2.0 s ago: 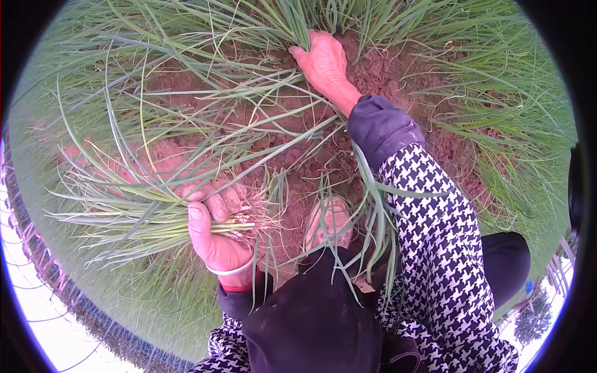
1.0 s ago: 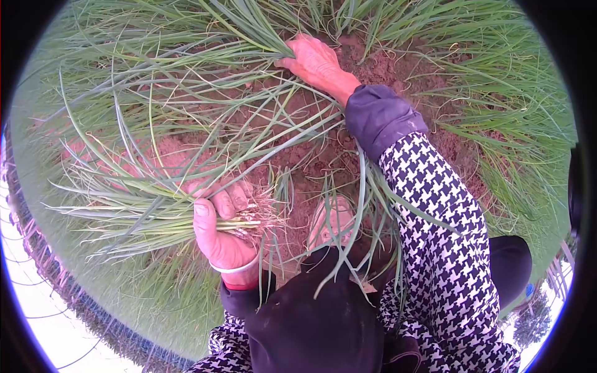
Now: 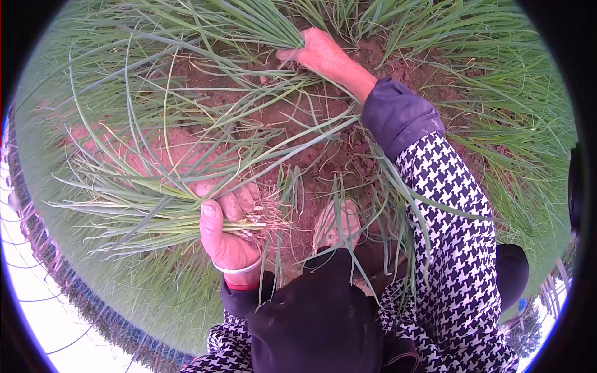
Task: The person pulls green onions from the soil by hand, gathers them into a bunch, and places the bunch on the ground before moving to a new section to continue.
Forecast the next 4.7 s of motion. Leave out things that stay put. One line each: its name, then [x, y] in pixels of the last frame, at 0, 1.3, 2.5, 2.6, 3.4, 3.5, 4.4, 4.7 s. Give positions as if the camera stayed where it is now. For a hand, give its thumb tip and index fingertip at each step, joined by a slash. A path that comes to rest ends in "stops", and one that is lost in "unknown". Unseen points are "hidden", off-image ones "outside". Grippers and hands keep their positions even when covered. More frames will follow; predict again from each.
bunch of green onions: [188, 220] [165, 259] [180, 258] [176, 260] [178, 300] [179, 293] [184, 280] [186, 277]
clump of green onions: hidden hidden hidden hidden [366, 18] [366, 18] [383, 15] [361, 13]
left hand: [202, 204]/[210, 186] [164, 268]/[150, 230] [185, 263]/[174, 216] [185, 269]/[173, 222] [180, 318]/[151, 277] [180, 300]/[154, 259] [198, 294]/[175, 245] [200, 286]/[176, 241]
right hand: [282, 56]/[285, 51] [337, 65]/[321, 65] [306, 46]/[310, 39] [309, 41]/[314, 38] [358, 43]/[372, 48] [361, 40]/[375, 43] [382, 34]/[383, 31] [359, 34]/[357, 30]

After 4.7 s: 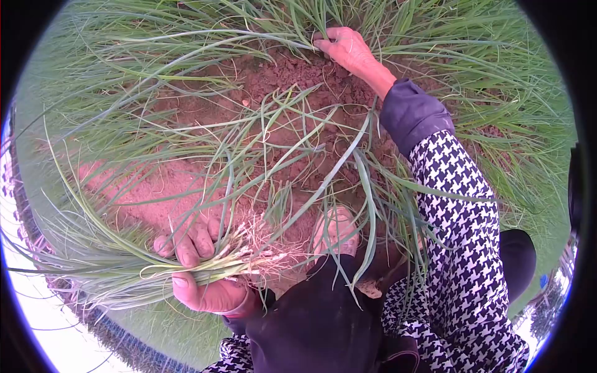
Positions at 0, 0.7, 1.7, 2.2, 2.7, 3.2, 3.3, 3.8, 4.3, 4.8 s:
bunch of green onions: [170, 273] [169, 270] [180, 270] [175, 274] [185, 277] [172, 272] [174, 275] [403, 361] hidden [510, 234]
clump of green onions: [317, 23] [322, 22] [291, 48] [296, 18] [284, 15] outside outside hidden hidden hidden
left hand: [180, 279]/[163, 246] [179, 275]/[161, 240] [187, 274]/[175, 244] [183, 275]/[172, 247] [195, 280]/[182, 249] [186, 276]/[171, 239] [185, 279]/[169, 237] outside/[163, 257] unknown
right hand: [318, 44]/[318, 40] [326, 36]/[334, 34] [308, 50]/[307, 37] [305, 23]/[320, 13] [298, 24]/[298, 11] outside outside outside/[492, 257] unknown

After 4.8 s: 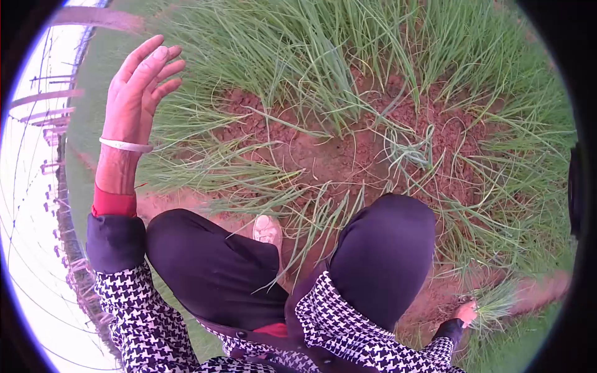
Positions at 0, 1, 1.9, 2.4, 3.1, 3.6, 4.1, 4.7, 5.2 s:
small bunch of green onions: hidden hidden hidden hidden [159, 101] [146, 90] [124, 143] [132, 145] [133, 144]
left hand: [162, 43]/[168, 34] [236, 134]/[232, 135] [250, 117]/[250, 109] [246, 120]/[245, 105] [172, 104]/[173, 83] [146, 102]/[151, 96] [120, 138]/[128, 133] [128, 140]/[135, 137] [129, 140]/[135, 137]
right hand: [473, 298]/[473, 311] [477, 322]/[479, 323] [209, 120]/[231, 104] [267, 112]/[269, 110] [177, 90]/[189, 90] [221, 134]/[231, 142] [268, 120]/[268, 114] [250, 123]/[252, 118] [253, 118]/[260, 108]

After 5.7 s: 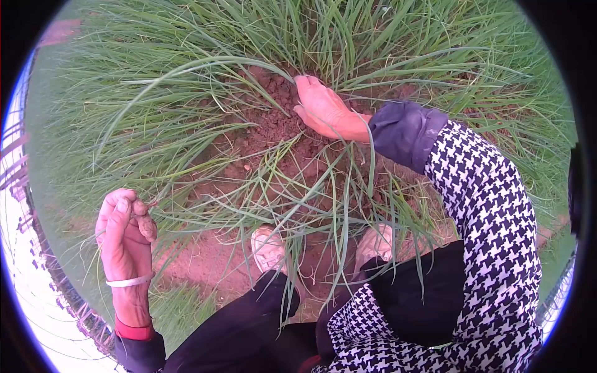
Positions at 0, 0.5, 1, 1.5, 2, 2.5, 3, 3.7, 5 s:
small bunch of green onions: [132, 207] [141, 193] [136, 216] [136, 212] [135, 214] [136, 213] [137, 210] [137, 216] [125, 240]
left hand: [116, 201]/[125, 191] [126, 188]/[136, 179] [123, 213]/[130, 204] [123, 206]/[131, 198] [122, 209]/[130, 200] [122, 208]/[131, 199] [123, 205]/[132, 197] [123, 212]/[132, 204] [110, 238]/[118, 228]
right hand: [307, 107]/[305, 93] [339, 96]/[332, 88] [327, 85]/[335, 80] [331, 77]/[340, 74] [323, 68]/[328, 61] [313, 66]/[322, 61] [307, 61]/[313, 53] [304, 65]/[317, 66] [299, 48]/[311, 47]

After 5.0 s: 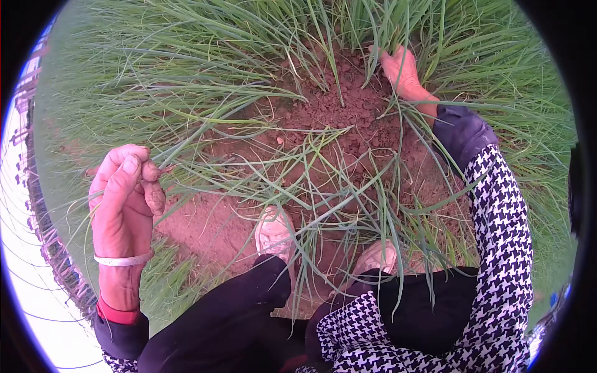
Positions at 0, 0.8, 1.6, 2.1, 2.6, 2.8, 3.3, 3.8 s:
small bunch of green onions: [144, 166] [145, 156] [141, 163] [141, 165] [141, 167] [142, 163] [144, 157] outside
right hand: [375, 50]/[383, 53] [382, 46]/[389, 54] [353, 34]/[369, 41] [366, 28]/[383, 42] [365, 30]/[379, 36] [361, 29]/[377, 33] [419, 1]/[418, 6] [396, 38]/[380, 3]

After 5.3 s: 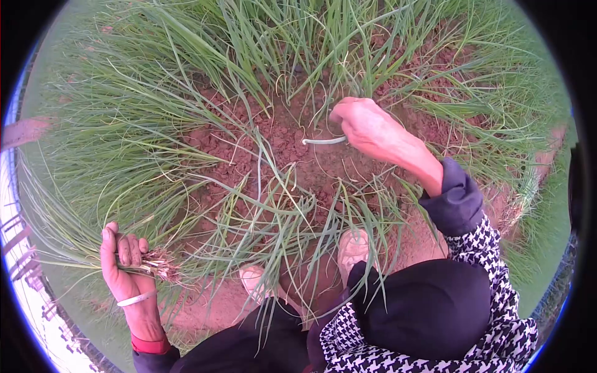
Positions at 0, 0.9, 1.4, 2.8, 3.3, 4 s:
small bunch of green onions: [104, 258] [108, 267] [107, 270] [106, 272] stops
clump of green onions: hidden [358, 66] [380, 82] [363, 57] [323, 56] [299, 64]
left hand: [101, 232]/[112, 223] [106, 243]/[116, 237] [106, 244]/[116, 238] [106, 247]/[116, 240] stops
right hand: [348, 124]/[345, 124] [334, 94]/[338, 95] [340, 89]/[347, 91] [337, 70]/[342, 69] [318, 77]/[325, 75] [288, 93]/[293, 85]

